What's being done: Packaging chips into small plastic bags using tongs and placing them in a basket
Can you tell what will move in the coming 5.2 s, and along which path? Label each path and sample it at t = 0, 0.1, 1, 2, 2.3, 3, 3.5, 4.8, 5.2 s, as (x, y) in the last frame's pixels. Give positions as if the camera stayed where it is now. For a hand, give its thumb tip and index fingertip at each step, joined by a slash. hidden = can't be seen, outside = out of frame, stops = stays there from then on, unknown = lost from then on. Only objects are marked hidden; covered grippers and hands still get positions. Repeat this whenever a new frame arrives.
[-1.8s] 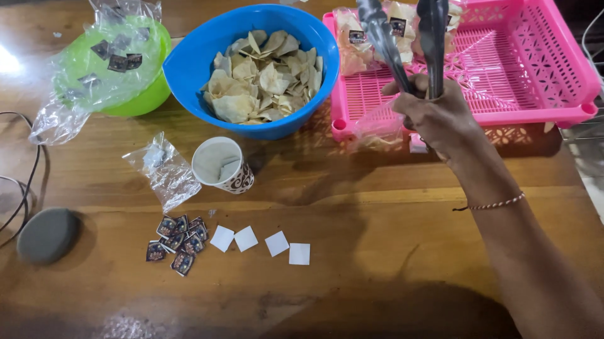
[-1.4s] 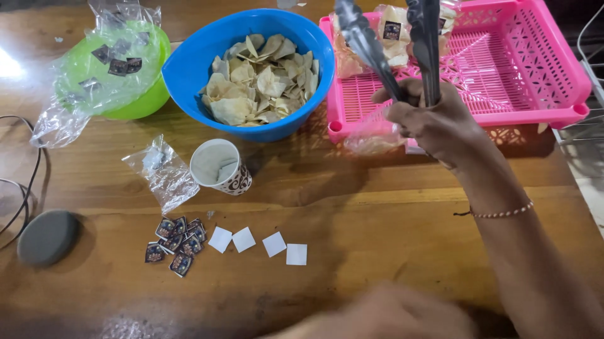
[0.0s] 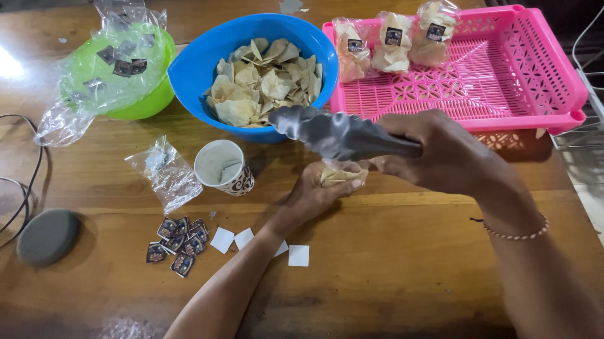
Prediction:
metal tongs: (359, 139) (364, 140) (355, 142) (370, 107) (383, 70) (312, 67) (311, 68) (468, 97) (446, 92)
small clear plastic bag of chips: (343, 173) (341, 172) (365, 182) (364, 165) (362, 160) (353, 156) stops
pale chip: hidden hidden hidden hidden hidden hidden hidden (360, 134) (352, 161)
left hand: (359, 184)/(360, 178) (358, 182)/(359, 172) (369, 200)/(372, 197) (363, 188)/(370, 176) (362, 183)/(365, 176) (352, 180)/(358, 164) (351, 180)/(354, 166) (351, 179)/(354, 167) (353, 184)/(357, 153)
right hand: (384, 162)/(386, 163) (391, 163)/(394, 163) (376, 157)/(378, 151) (396, 148)/(406, 154) (384, 119)/(363, 89) (307, 89)/(307, 48) (306, 87)/(305, 59) (477, 125)/(470, 76) (441, 125)/(434, 71)

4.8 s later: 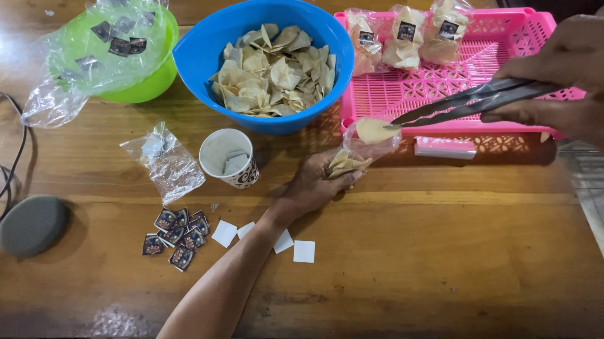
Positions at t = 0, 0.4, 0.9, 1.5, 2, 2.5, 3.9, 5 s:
metal tongs: (491, 97) (471, 90) (359, 42) (341, 52) (341, 50) (382, 42) (415, 104) (354, 50)
small clear plastic bag of chips: (361, 151) (363, 152) (366, 154) (369, 155) (369, 154) (347, 137) (347, 148) (347, 146)
pale chip: (375, 130) (364, 157) (362, 162) (365, 162) (365, 161) (347, 147) hidden hidden
pale chip: hidden hidden hidden hidden (286, 63) (294, 50) (352, 138) hidden
left hand: (361, 175)/(365, 163) (364, 181)/(368, 149) (362, 181)/(365, 152) (362, 181)/(365, 167) (362, 180)/(368, 161) (352, 168)/(352, 156) (344, 169)/(337, 167) (346, 170)/(345, 156)
right hand: (498, 125)/(494, 76) (464, 124)/(459, 68) (361, 64)/(346, 10) (342, 68)/(331, 26) (333, 61)/(342, 34) (369, 57)/(383, 48) (419, 129)/(419, 101) (360, 89)/(352, 27)

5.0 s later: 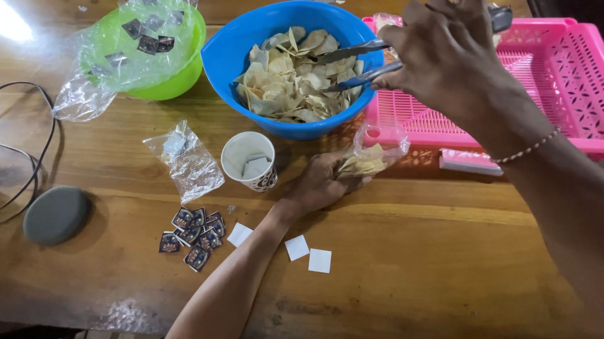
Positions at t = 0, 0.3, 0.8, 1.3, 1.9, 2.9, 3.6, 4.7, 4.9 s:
metal tongs: (387, 57) (368, 59) (375, 57) (405, 50) (445, 55) (462, 119) (390, 82) (334, 135) (328, 141)
small clear plastic bag of chips: (372, 154) (373, 154) (374, 156) (371, 152) (365, 147) (365, 152) (367, 154) (357, 164) (350, 167)
pale chip: hidden hidden (328, 69) (337, 62) (344, 54) (366, 153) hidden hidden hidden
left hand: (369, 179)/(369, 164) (369, 179)/(368, 170) (369, 180)/(368, 172) (370, 179)/(367, 164) (368, 176)/(366, 166) (367, 176)/(369, 154) (364, 184)/(361, 175) (371, 177)/(371, 171) (373, 183)/(370, 161)
right hand: (390, 97)/(387, 33) (370, 82)/(372, 42) (357, 75)/(385, 59) (388, 66)/(409, 40) (427, 77)/(427, 61) (461, 142)/(459, 94) (389, 135)/(409, 141) (367, 132)/(387, 154) (377, 140)/(372, 158)

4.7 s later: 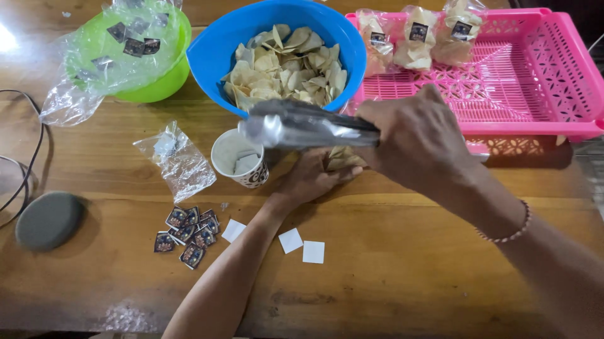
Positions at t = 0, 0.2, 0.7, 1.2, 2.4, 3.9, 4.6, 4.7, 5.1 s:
metal tongs: (321, 128) (315, 134) (360, 112) (366, 85) (323, 41) (357, 39) (366, 54) (369, 51) (372, 46)
small clear plastic bag of chips: (345, 156) (338, 160) (352, 153) (354, 147) (362, 143) (361, 149) (360, 144) stops
left hand: (360, 169)/(360, 163) (362, 175)/(359, 153) (360, 171)/(353, 160) (360, 172)/(353, 162) (360, 174)/(353, 169) (361, 178)/(352, 173) (359, 174)/(354, 167) (359, 175)/(350, 171) (358, 173)/(349, 170)
right hand: (353, 124)/(373, 145) (363, 131)/(358, 149) (394, 139)/(386, 127) (372, 130)/(373, 111) (319, 53)/(355, 21) (363, 77)/(336, 64) (352, 80)/(380, 44) (362, 77)/(391, 46) (363, 70)/(393, 47)

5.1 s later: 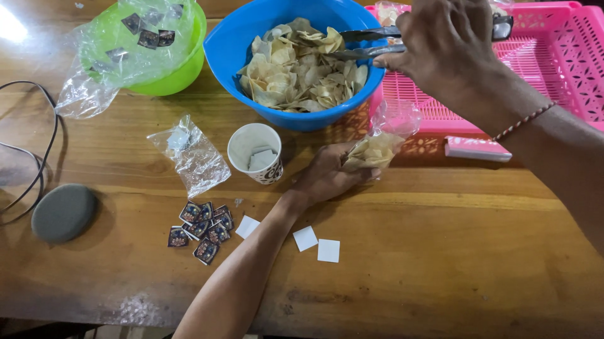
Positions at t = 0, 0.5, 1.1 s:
metal tongs: (396, 40) (400, 44) (433, 35)
curled yellowish chip: (330, 41) (332, 44) (342, 34)
left hand: (379, 171)/(369, 168) (379, 173)/(371, 168) (379, 167)/(375, 145)
right hand: (385, 65)/(419, 42) (386, 65)/(419, 46) (403, 46)/(444, 56)

